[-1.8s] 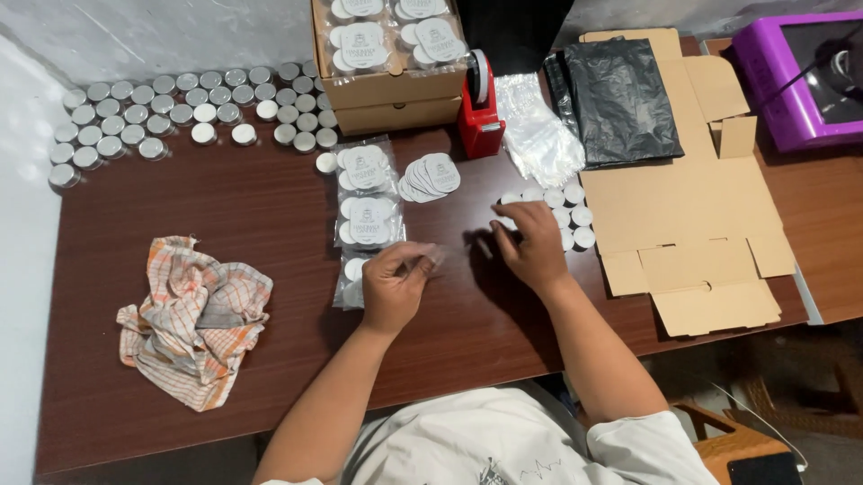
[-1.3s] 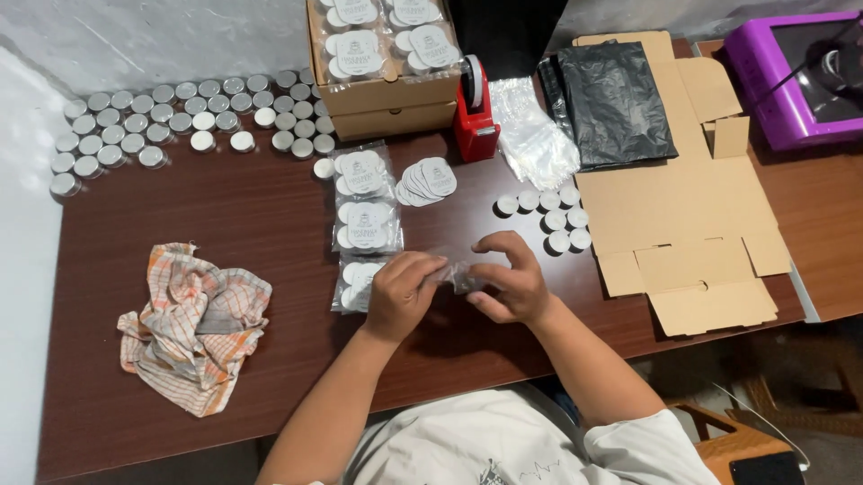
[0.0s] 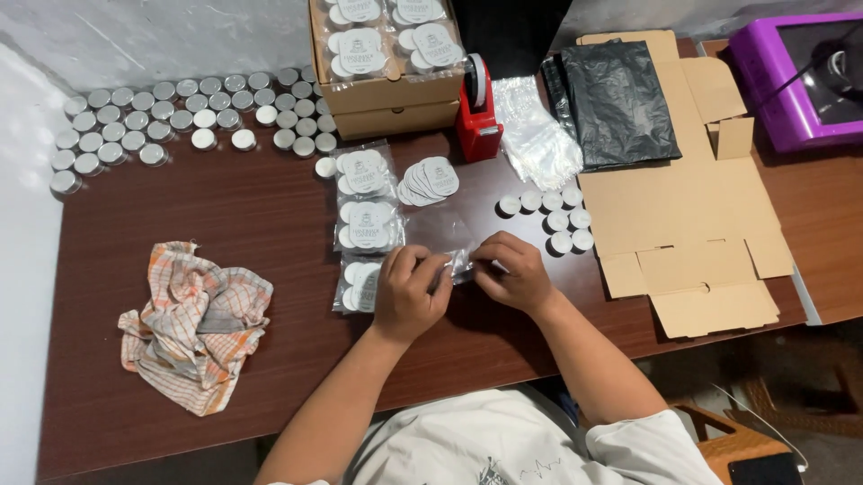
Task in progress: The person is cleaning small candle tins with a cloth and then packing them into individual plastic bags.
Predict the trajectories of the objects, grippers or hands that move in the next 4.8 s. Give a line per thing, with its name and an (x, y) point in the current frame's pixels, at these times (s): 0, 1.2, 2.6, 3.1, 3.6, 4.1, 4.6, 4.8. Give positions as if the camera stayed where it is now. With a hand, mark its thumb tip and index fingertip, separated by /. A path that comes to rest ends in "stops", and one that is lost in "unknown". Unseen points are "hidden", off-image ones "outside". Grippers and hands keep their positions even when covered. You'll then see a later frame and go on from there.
clear plastic bag: (456, 263) (440, 239) stops
white tealight candle tin: (510, 205) (481, 280) (460, 245) stops
white tealight candle tin: (531, 199) (531, 199) (531, 199) (531, 203) (476, 284) (452, 262) (443, 253) (443, 253)
left hand: (449, 266)/(446, 263) (452, 278)/(447, 276) (449, 278)/(453, 282) (446, 280)/(446, 287) (447, 281)/(447, 287) (445, 281)/(453, 276) (451, 282)/(462, 280) (451, 285)/(457, 284)
right hand: (472, 260)/(470, 258) (479, 293)/(478, 274) (474, 263)/(479, 257) (526, 230)/(526, 204) (471, 297)/(478, 281) (468, 278)/(465, 270) (464, 261)/(474, 240) (464, 266)/(473, 245)

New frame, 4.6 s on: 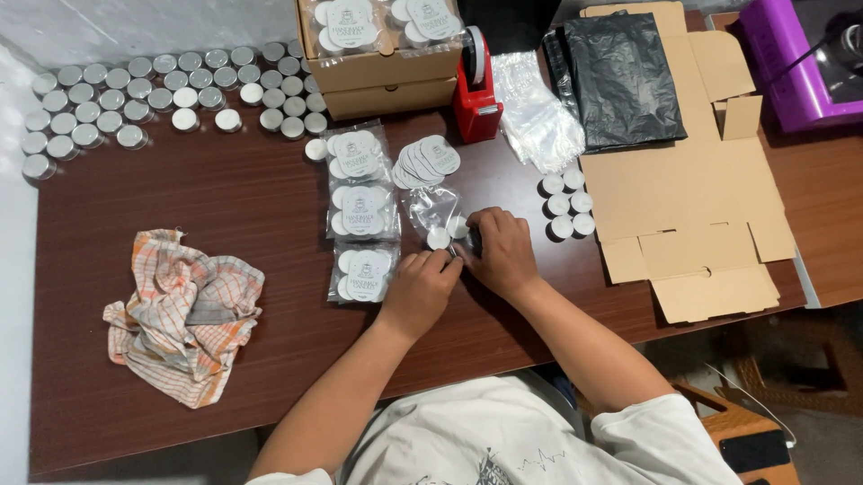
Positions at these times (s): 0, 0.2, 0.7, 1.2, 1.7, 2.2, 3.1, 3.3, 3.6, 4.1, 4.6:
white tealight candle tin: (561, 226) (561, 226) (543, 237) (525, 247) (471, 254) (463, 232) (470, 238) (470, 238) (470, 238) (462, 231) (461, 229)
white tealight candle tin: (558, 203) (558, 203) (558, 203) (558, 203) (558, 203) (558, 203) (501, 267) (477, 268) (463, 257) (443, 242) (443, 242)
right hand: (461, 246)/(471, 224) (461, 251)/(470, 229) (531, 229)/(533, 214) (522, 261)/(527, 244) (477, 265)/(485, 259) (478, 249)/(484, 243) (496, 277)/(497, 264) (480, 281)/(480, 268) (478, 269)/(481, 265) (471, 257)/(476, 242) (466, 248)/(473, 233)

